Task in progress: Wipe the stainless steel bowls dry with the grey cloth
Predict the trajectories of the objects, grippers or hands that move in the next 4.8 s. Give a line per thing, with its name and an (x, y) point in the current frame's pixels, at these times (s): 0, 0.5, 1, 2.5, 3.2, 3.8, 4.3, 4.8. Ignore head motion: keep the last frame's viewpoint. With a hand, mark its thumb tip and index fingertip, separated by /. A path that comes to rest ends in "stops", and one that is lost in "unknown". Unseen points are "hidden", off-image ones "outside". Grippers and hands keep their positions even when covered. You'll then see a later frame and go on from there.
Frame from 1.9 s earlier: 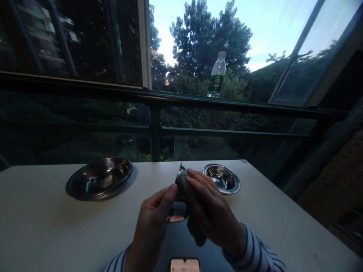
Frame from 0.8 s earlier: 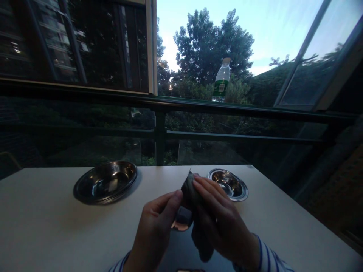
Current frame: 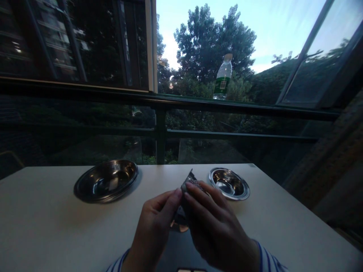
grey cloth: (192, 213) (203, 219) (192, 213) (191, 211) (192, 211) (203, 219) (193, 213) (195, 214)
right hand: (198, 215)/(187, 190) (201, 208)/(191, 184) (199, 215)/(187, 191) (199, 215)/(188, 192) (200, 215)/(189, 192) (201, 208)/(191, 187) (199, 214)/(187, 191) (198, 215)/(187, 191)

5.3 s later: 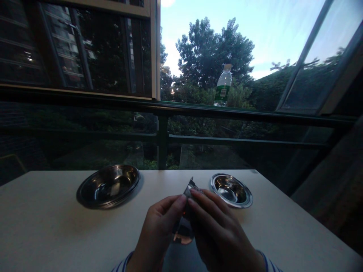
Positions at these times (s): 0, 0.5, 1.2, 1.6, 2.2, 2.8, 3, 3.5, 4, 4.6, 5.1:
grey cloth: (194, 221) (204, 229) (197, 221) (200, 225) (189, 217) (193, 218) (187, 230) (193, 220) (202, 226) (196, 224) (206, 229)
right hand: (201, 222)/(189, 198) (202, 219)/(191, 195) (200, 222)/(190, 198) (199, 222)/(189, 198) (200, 223)/(187, 201) (200, 222)/(188, 200) (195, 229)/(183, 207) (199, 224)/(188, 203) (201, 217)/(190, 196) (201, 221)/(188, 199) (204, 215)/(193, 193)

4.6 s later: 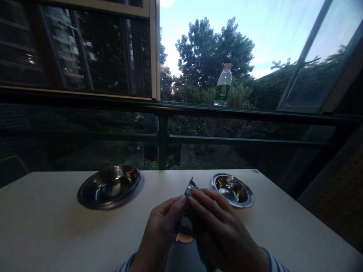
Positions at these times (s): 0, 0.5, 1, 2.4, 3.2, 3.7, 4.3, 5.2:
grey cloth: (197, 225) (206, 230) (196, 223) (193, 235) (196, 223) (195, 225) (204, 230) (205, 230)
left hand: (187, 196)/(196, 200) (190, 199)/(196, 206) (189, 197)/(196, 203) (186, 198)/(195, 210) (188, 198)/(196, 207) (188, 198)/(197, 208) (189, 199)/(197, 209) (193, 203)/(199, 208)
right hand: (202, 222)/(189, 199) (205, 216)/(193, 193) (203, 220)/(192, 199) (202, 226)/(188, 208) (202, 222)/(189, 200) (202, 226)/(190, 206) (206, 218)/(195, 195) (207, 220)/(196, 198)

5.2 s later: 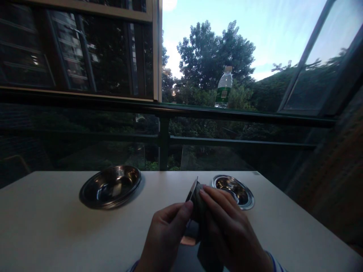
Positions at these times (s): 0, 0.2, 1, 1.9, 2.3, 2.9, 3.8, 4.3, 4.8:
grey cloth: (205, 230) (197, 233) (202, 222) (196, 225) (198, 218) (195, 219) (203, 231) (194, 230) (198, 231)
left hand: (194, 203)/(200, 209) (193, 203)/(199, 206) (195, 203)/(199, 200) (193, 201)/(200, 204) (190, 200)/(197, 202) (189, 200)/(197, 202) (189, 201)/(197, 201) (190, 202)/(196, 198) (191, 202)/(198, 201)
right hand: (207, 221)/(196, 199) (205, 224)/(193, 203) (205, 218)/(196, 197) (205, 220)/(194, 201) (204, 216)/(196, 201) (202, 221)/(192, 201) (203, 220)/(194, 197) (200, 228)/(189, 206) (203, 223)/(191, 201)

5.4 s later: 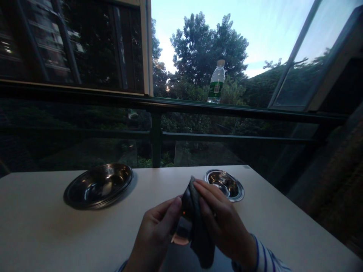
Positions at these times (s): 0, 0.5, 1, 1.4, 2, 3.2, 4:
grey cloth: (200, 224) (196, 228) (187, 224) (186, 228) (198, 230) (193, 228) (186, 229)
left hand: (185, 199)/(192, 200) (182, 194)/(191, 201) (180, 193)/(188, 199) (183, 197)/(189, 208) (181, 196)/(188, 212) (184, 198)/(190, 212) (183, 196)/(190, 197)
right hand: (201, 204)/(190, 185) (194, 214)/(183, 192) (191, 223)/(180, 200) (190, 224)/(178, 203) (195, 211)/(185, 192) (196, 216)/(185, 196) (191, 227)/(177, 205)

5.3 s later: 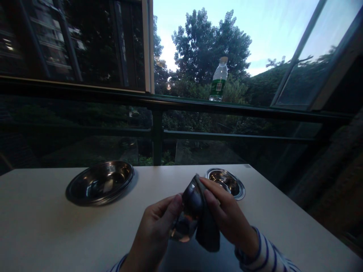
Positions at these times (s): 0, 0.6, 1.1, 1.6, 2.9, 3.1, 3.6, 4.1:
stainless steel bowl: (187, 211) (184, 214) (184, 214) (184, 207) (179, 203) (181, 208) (184, 208) (172, 188)
grey cloth: (207, 220) (200, 226) (208, 222) (188, 220) (210, 216) (207, 217) (214, 218) (200, 212)
left hand: (186, 196)/(193, 207) (179, 193)/(187, 203) (178, 191)/(185, 196) (181, 191)/(190, 194) (165, 180)/(173, 182) (166, 182)/(175, 182) (165, 181)/(174, 178) (149, 175)/(159, 167)
right hand: (205, 194)/(196, 180) (196, 211)/(187, 189) (202, 196)/(193, 182) (189, 228)/(177, 204) (205, 200)/(195, 180) (208, 202)/(195, 179) (213, 202)/(201, 176) (210, 206)/(208, 176)

